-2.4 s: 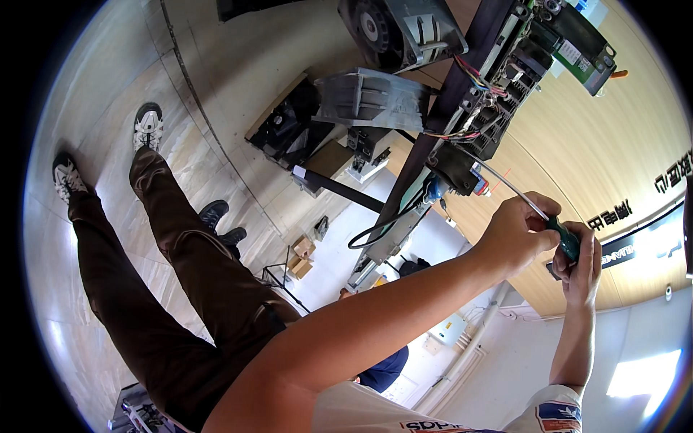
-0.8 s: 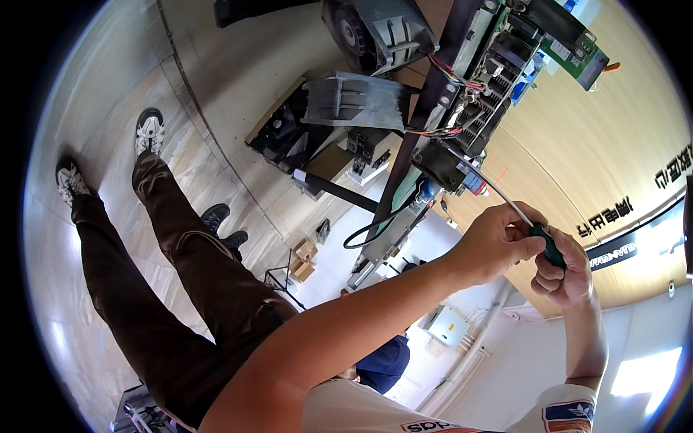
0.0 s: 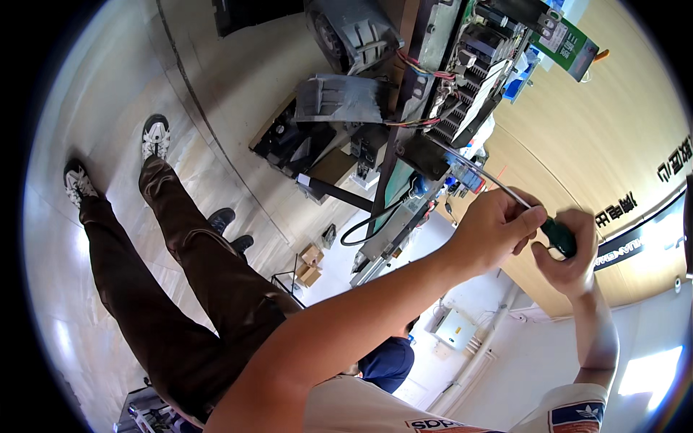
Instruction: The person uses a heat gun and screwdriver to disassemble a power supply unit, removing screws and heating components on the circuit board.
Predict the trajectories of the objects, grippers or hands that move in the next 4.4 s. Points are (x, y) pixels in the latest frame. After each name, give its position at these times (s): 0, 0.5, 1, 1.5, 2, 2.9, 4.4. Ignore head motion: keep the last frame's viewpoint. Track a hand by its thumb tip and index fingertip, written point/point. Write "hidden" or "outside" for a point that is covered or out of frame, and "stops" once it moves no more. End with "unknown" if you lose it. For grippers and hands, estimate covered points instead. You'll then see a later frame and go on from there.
long screwdriver with dark green handle: (513, 197) (513, 194) (507, 199) (500, 192) (493, 190) (492, 190) (494, 183)
left hand: (546, 214)/(544, 220) (547, 212)/(544, 219) (539, 219)/(535, 221) (516, 191)/(523, 212) (514, 191)/(520, 215) (505, 185)/(513, 209) (506, 173)/(515, 201)
right hand: (539, 233)/(564, 221) (545, 230)/(556, 206) (557, 217)/(542, 225) (533, 236)/(540, 222) (533, 228)/(540, 220) (526, 236)/(538, 222) (535, 216)/(535, 212)

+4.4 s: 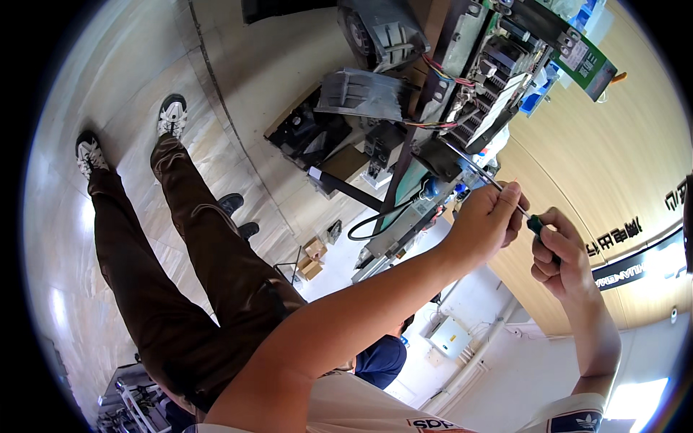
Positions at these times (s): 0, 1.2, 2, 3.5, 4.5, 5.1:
long screwdriver with dark green handle: (504, 192) (497, 192) (497, 192) (495, 197) (582, 136) (594, 121)
left hand: (515, 182)/(522, 210) (512, 185)/(521, 219) (510, 184)/(520, 214) (512, 194)/(519, 223) (615, 151)/(608, 181) (630, 132)/(623, 187)
right hand: (541, 227)/(541, 224) (535, 235)/(536, 233) (537, 229)/(535, 225) (527, 243)/(530, 231) (613, 214)/(624, 186) (628, 197)/(638, 170)

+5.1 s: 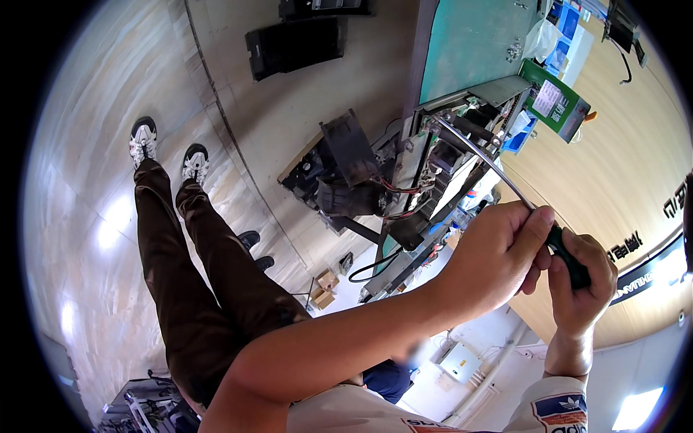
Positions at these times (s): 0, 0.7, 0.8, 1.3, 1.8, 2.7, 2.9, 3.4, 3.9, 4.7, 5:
long screwdriver with dark green handle: (524, 200) (523, 199) (524, 195) (529, 192) (532, 249) (553, 157) (551, 145) (556, 144) (556, 141) (563, 138) (565, 137)
left hand: (551, 211)/(547, 252) (551, 208)/(541, 259) (553, 204)/(545, 256) (559, 196)/(550, 253) (558, 257)/(544, 295) (515, 248)/(511, 253) (482, 283)/(482, 286) (434, 306)/(443, 305) (421, 304)/(429, 303) (427, 300)/(436, 298) (421, 310)/(431, 306)
right hand: (559, 256)/(567, 234) (561, 256)/(567, 234) (563, 251)/(570, 231) (567, 243)/(574, 222) (550, 295)/(561, 277) (559, 183)/(564, 170) (561, 170)/(564, 156) (568, 168)/(571, 154) (567, 165)/(570, 151) (572, 158)/(576, 149) (565, 153)/(569, 143)

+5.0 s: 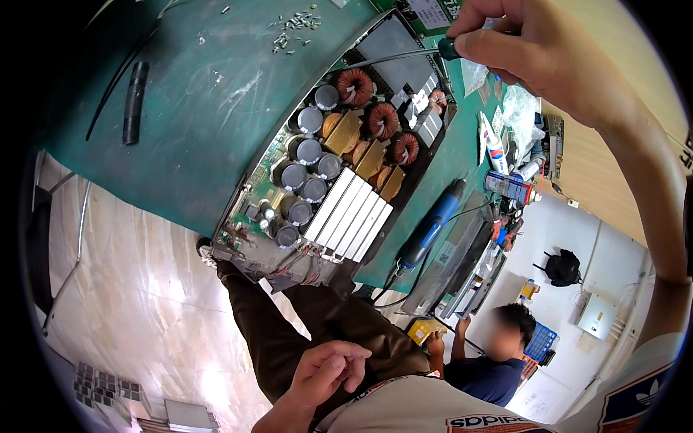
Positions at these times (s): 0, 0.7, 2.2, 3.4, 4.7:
long screwdriver with dark green handle: (429, 51) (519, 159) (490, 182) (447, 165) (446, 145)
left hand: (337, 360)/(366, 352) (348, 347)/(368, 347) (350, 345)/(366, 344) outside unknown
right hand: (456, 74)/(448, 50) (551, 183)/(548, 159) (508, 198)/(504, 182) (405, 196)/(424, 176) (407, 170)/(428, 159)

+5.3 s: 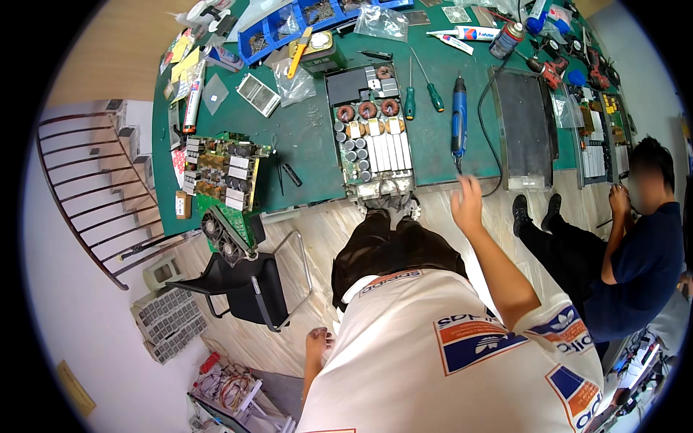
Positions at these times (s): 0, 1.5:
left hand: (322, 328)/(324, 327) (244, 267)/(245, 266)
right hand: (456, 193)/(458, 177) (423, 244)/(423, 247)

